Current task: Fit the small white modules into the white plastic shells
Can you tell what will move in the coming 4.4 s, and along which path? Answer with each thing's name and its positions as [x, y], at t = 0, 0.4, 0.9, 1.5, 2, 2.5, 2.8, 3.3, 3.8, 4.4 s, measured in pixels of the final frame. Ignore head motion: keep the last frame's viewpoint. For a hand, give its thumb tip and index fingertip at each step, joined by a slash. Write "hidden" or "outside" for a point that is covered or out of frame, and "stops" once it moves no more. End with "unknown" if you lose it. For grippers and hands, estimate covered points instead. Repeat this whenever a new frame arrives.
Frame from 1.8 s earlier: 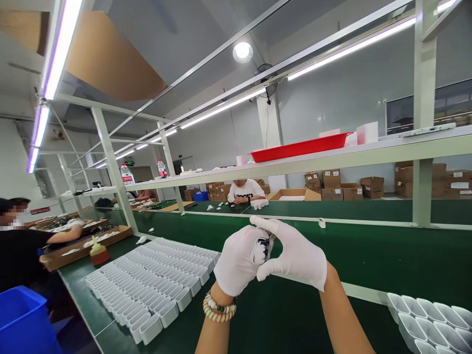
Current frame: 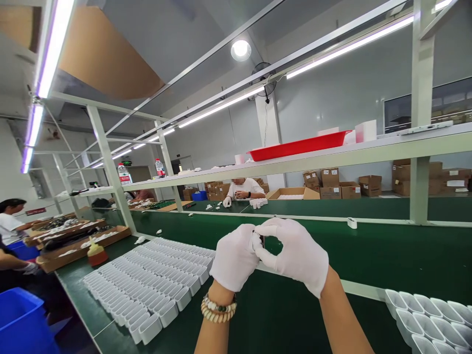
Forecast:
white plastic shell: [255, 243] [255, 248] [260, 255] [261, 256] [255, 255] [254, 258] [259, 259] [264, 257] stops
small white and black module: [259, 241] [257, 247] [263, 250] [264, 253] [258, 253] [258, 256] [263, 257] [267, 256] stops
left hand: [254, 236]/[255, 239] [263, 243]/[261, 242] [271, 245]/[268, 250] [273, 248]/[272, 253] [270, 249]/[266, 252] [268, 253]/[264, 259] [262, 252]/[273, 252] stops
right hand: [260, 245]/[253, 246] [258, 243]/[253, 217] [249, 269]/[248, 211] [248, 272]/[245, 214] [250, 266]/[246, 221] [255, 264]/[248, 225] [259, 263]/[250, 227] [264, 263]/[255, 238] [267, 264]/[256, 242] [268, 263]/[255, 236]

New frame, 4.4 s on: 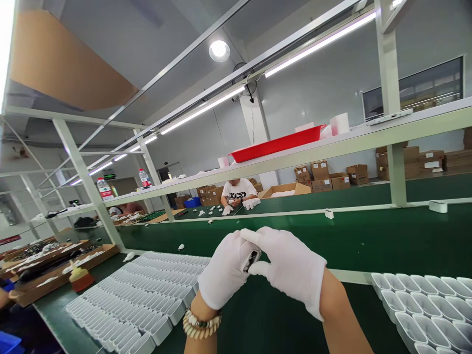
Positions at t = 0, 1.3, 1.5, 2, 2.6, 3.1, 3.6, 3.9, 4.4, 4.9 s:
small white and black module: [252, 259] [250, 264] [249, 266] stops
right hand: [253, 264]/[239, 238] [252, 256]/[238, 247] [251, 255]/[238, 245] [250, 256]/[237, 245] [251, 257]/[237, 246] [251, 257]/[237, 243] [250, 259]/[238, 249] stops

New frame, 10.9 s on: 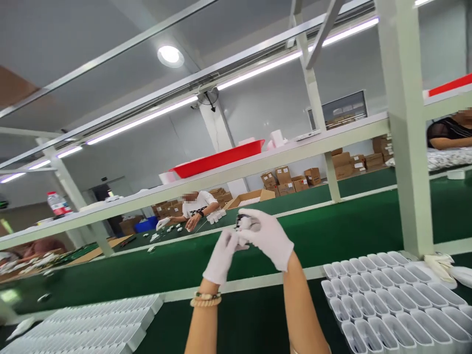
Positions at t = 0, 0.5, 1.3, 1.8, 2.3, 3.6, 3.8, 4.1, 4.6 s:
white plastic shell: hidden [165, 255] [164, 257] [192, 258] [206, 258] [208, 247] stops
small white and black module: [243, 222] [254, 217] [260, 223] [263, 222] [254, 225] [221, 243] [220, 241] [220, 238] [223, 237]
right hand: [237, 232]/[237, 213] [253, 223]/[247, 210] [262, 229]/[251, 216] [268, 218]/[255, 216] [253, 223]/[247, 217] [215, 258]/[209, 235] [215, 255]/[209, 235] [217, 251]/[212, 232] [220, 247]/[216, 230]

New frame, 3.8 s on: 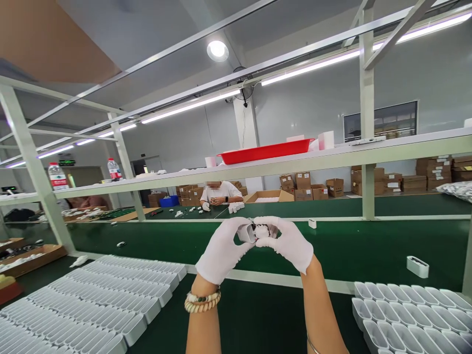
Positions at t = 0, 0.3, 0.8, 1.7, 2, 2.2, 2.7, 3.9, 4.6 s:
white plastic shell: [246, 234] [246, 231] [246, 232] [246, 234] [246, 236] [245, 239] [246, 243] stops
small white and black module: [261, 231] [260, 229] [261, 228] [261, 230] [259, 232] [259, 234] [261, 241] [261, 238] [263, 242]
left hand: [248, 239]/[250, 223] [246, 236]/[251, 221] [251, 237]/[253, 221] [249, 239]/[252, 223] [247, 242]/[251, 226] [250, 245]/[251, 227] [251, 251]/[253, 231] stops
right hand: [256, 244]/[251, 223] [256, 240]/[252, 221] [258, 237]/[255, 220] [256, 239]/[253, 221] [255, 244]/[252, 224] [253, 248]/[252, 225] [255, 263]/[250, 233] [260, 251]/[259, 229] [261, 259]/[260, 228]

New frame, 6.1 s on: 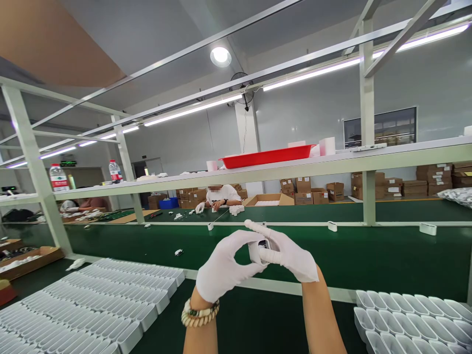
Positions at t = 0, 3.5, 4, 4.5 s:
white plastic shell: [257, 252] [362, 275] stops
white plastic shell: [363, 320] [381, 307] [344, 307] [291, 309]
left hand: [260, 260]/[265, 239] [356, 342]/[363, 335] [323, 315]/[325, 326] [294, 324]/[294, 322]

